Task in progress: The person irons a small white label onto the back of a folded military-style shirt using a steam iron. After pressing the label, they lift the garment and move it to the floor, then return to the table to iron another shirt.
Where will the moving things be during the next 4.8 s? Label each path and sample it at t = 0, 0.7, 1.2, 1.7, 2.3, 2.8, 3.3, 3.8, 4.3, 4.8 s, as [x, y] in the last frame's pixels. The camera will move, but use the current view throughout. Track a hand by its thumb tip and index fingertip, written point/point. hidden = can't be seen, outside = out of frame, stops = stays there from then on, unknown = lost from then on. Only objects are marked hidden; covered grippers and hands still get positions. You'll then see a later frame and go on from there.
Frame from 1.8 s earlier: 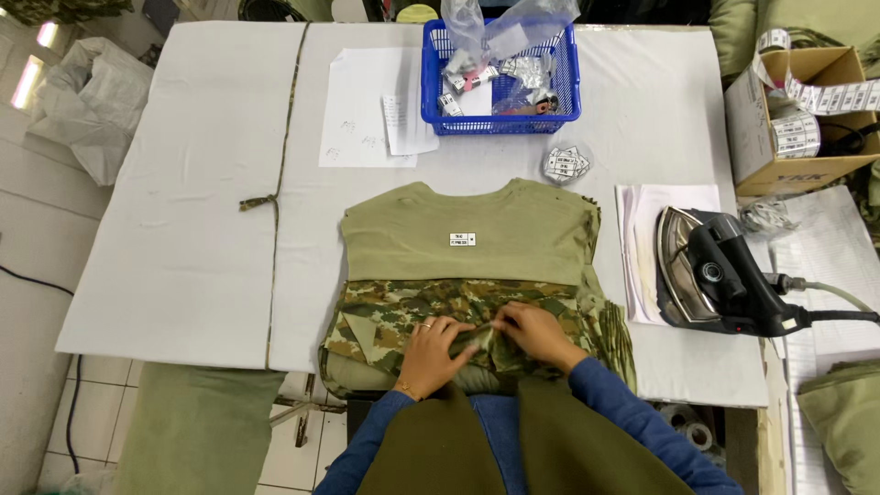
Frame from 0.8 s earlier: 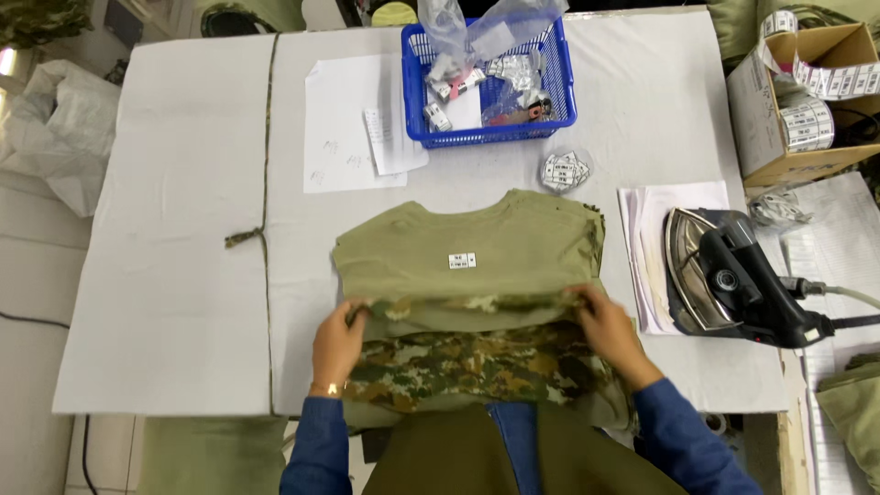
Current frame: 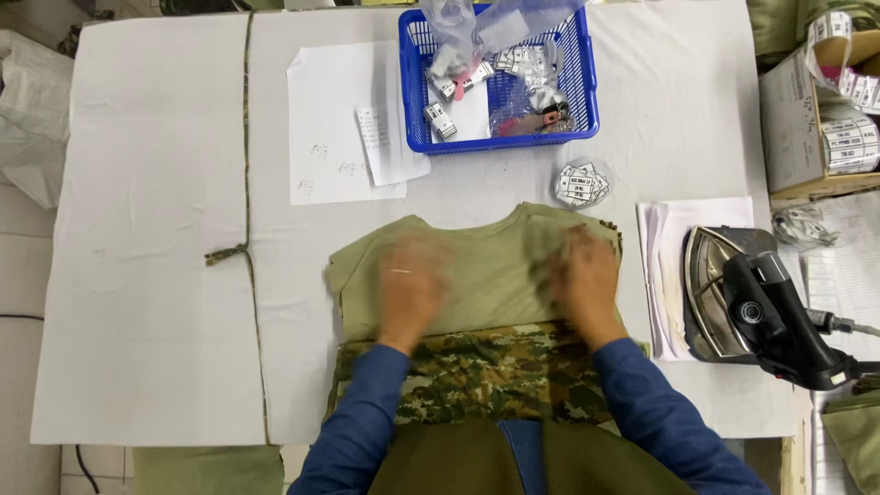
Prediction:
black steam iron: [756, 302] [756, 302] [756, 302] [756, 302] [756, 302] [756, 302] [745, 299] [628, 265] [559, 262] [745, 288]
small white label: hidden hidden [542, 250] [480, 275] [470, 274] stops
left hand: [447, 280]/[442, 262] [515, 310]/[512, 283] [470, 300]/[459, 275] [474, 296]/[468, 296] [450, 284]/[408, 254] [456, 294]/[408, 253] [400, 274]/[365, 247] [373, 267]/[353, 244] [366, 280]/[343, 260] [435, 332]/[422, 311]
right hand: [555, 263]/[564, 235] [573, 200]/[578, 185] [524, 256]/[522, 248] [467, 276]/[472, 265] [484, 283]/[504, 269] [481, 287]/[503, 271] [718, 251]/[752, 234] [591, 275]/[607, 257] [510, 279]/[518, 251] [724, 255]/[787, 233]

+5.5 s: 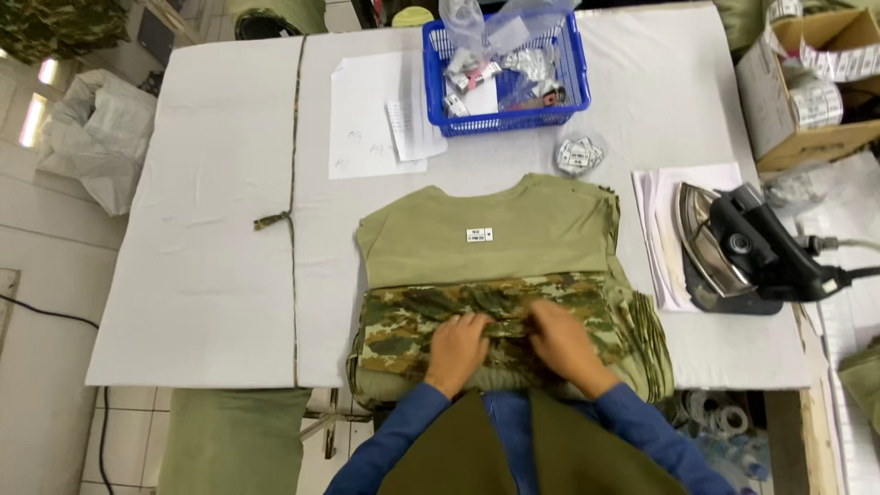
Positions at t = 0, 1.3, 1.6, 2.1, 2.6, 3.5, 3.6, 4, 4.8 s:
black steam iron: [749, 245] [749, 245] [749, 245] [749, 245] [749, 245] [749, 245] [749, 245] [749, 245] [651, 210]
olive and camouflage shirt panel: [495, 327] [490, 235] stops
small white label: hidden hidden hidden [584, 153] [493, 221] [477, 229] stops
left hand: [486, 347]/[491, 331] [387, 237]/[375, 223] [472, 241]/[472, 238] [422, 217]/[400, 197] [491, 229]/[493, 227] [463, 235]/[433, 208] [464, 236]/[433, 208] [462, 236]/[435, 209] [369, 236]/[366, 226]
right hand: [533, 344]/[530, 323] [590, 232]/[601, 219] [523, 224]/[530, 207] [578, 166]/[583, 153] [494, 220]/[493, 213] [490, 229]/[508, 218] [491, 229]/[509, 218] [489, 231]/[507, 219] [614, 199]/[643, 182]

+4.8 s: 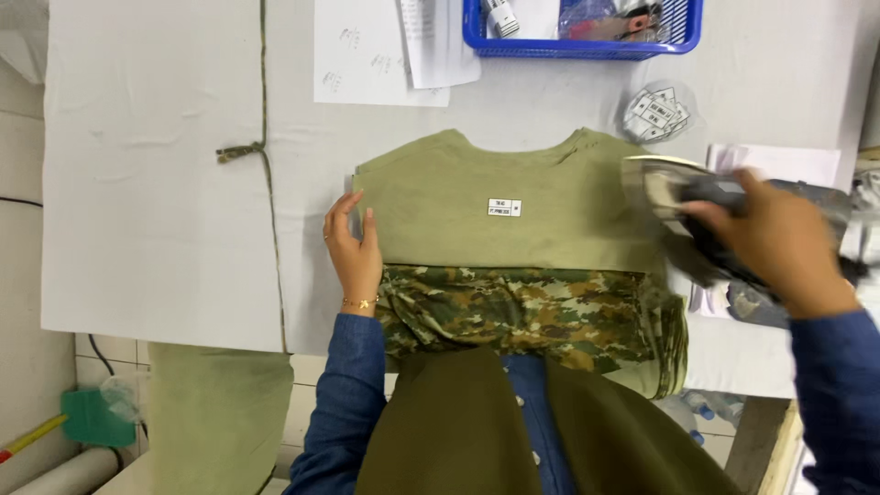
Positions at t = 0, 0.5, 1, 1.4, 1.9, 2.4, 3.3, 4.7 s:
black steam iron: [722, 220] [603, 208] [804, 272] stops
olive and camouflage shirt panel: hidden hidden [502, 326] [502, 324] [507, 310] [507, 218] [509, 211] [509, 211]
small white label: hidden hidden hidden hidden hidden hidden [659, 110] [507, 204]
left hand: [368, 218]/[363, 201] [342, 237]/[341, 225] [498, 329]/[506, 318] [513, 356]/[508, 333] [433, 316]/[429, 304] [408, 211]/[395, 200] [474, 185]/[446, 146] [492, 213]/[452, 166]
right hand: [691, 215]/[733, 194] [562, 222]/[591, 187] [776, 239]/[854, 227] [518, 345]/[522, 344] [617, 326]/[599, 307] [620, 180]/[629, 177] [654, 123]/[665, 112] [525, 208]/[554, 195]

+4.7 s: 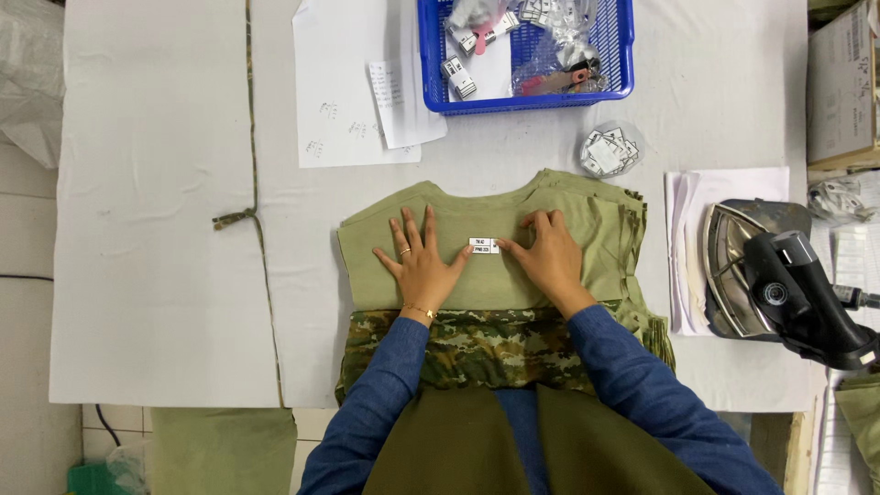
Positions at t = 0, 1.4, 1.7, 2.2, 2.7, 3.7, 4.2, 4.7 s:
black steam iron: [777, 282] [769, 270] [762, 260] [471, 241] [767, 263] [772, 272] stops
olive and camouflage shirt panel: hidden hidden hidden hidden hidden [485, 348] [483, 257] [489, 248]
left hand: [469, 255]/[429, 215] [372, 258]/[344, 238] [313, 301]/[300, 286] [356, 253]/[347, 234] [350, 299]/[351, 284] [401, 352]/[417, 340] [379, 224]/[377, 225] [490, 274]/[495, 235]
right hand: [499, 248]/[526, 233] [760, 240]/[790, 233] [747, 237]/[771, 227] [423, 271]/[416, 239] [743, 228]/[768, 229] [560, 353]/[555, 340] [575, 224]/[580, 212] [551, 232]/[557, 225]

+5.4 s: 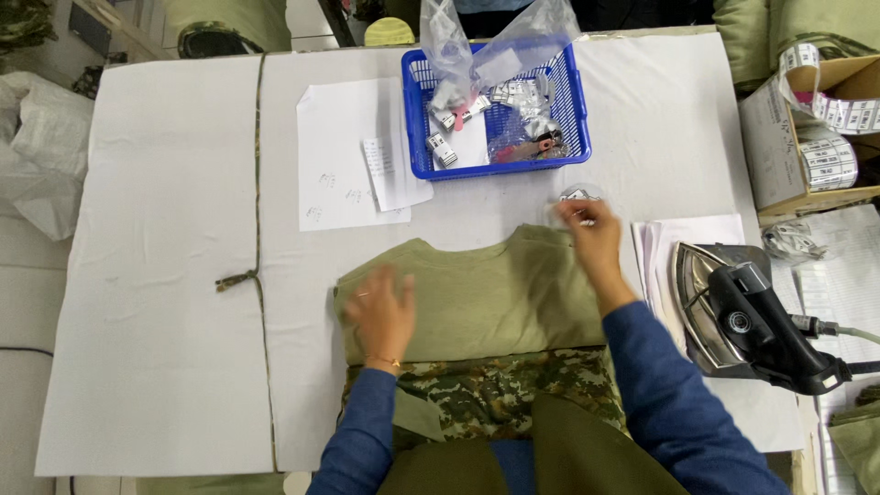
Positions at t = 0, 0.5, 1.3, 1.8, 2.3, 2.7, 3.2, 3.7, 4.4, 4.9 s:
black steam iron: [745, 316] [745, 316] [745, 316] [745, 316] [726, 305] [469, 302] [731, 315] [741, 323] stops
olive and camouflage shirt panel: hidden hidden hidden hidden hidden hidden [485, 405] [476, 392] [484, 313] [479, 307]
small white label: [567, 206] [445, 283] [468, 291] [466, 295] [467, 295] [467, 295] [467, 295] [467, 295] hidden hidden
left hand: [411, 287]/[390, 276] [445, 291]/[433, 274] [453, 305]/[414, 273] [452, 309]/[416, 273] [367, 319]/[354, 302] [415, 346]/[410, 332] [453, 432]/[441, 427] [470, 407]/[454, 373] [375, 293]/[381, 286] [372, 323]/[341, 299]
right hand: [559, 215]/[565, 211] [549, 289]/[551, 274] [482, 303]/[495, 287] [478, 307]/[499, 294] [702, 275]/[740, 270] [423, 333]/[426, 299] [712, 277]/[752, 278] [501, 382]/[491, 373] [602, 283]/[601, 262] [574, 311]/[600, 277]

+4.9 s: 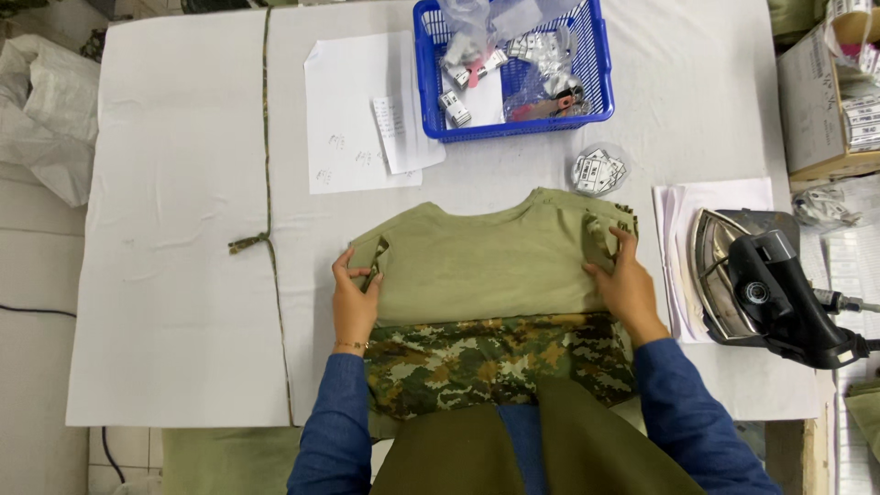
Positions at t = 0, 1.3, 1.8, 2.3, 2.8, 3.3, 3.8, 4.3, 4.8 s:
black steam iron: [763, 286] [763, 286] [763, 286] [763, 286] [763, 286] [759, 285] [503, 258] [720, 274] [778, 302]
small white label: hidden [535, 205] [487, 264] stops
left hand: [381, 283]/[350, 258] [509, 314]/[508, 297] [449, 274]/[414, 247] [470, 277]/[421, 232] [472, 280]/[425, 233] [398, 264]/[361, 243] [381, 265]/[364, 246] [382, 270]/[363, 249] [485, 344]/[483, 332]
right hand: [586, 272]/[615, 237] [551, 216]/[547, 210] [499, 275]/[512, 260] [494, 272]/[511, 257] [493, 275]/[514, 260] [753, 261]/[783, 262] [461, 286]/[462, 248] [691, 243]/[722, 253] [514, 399]/[524, 386]

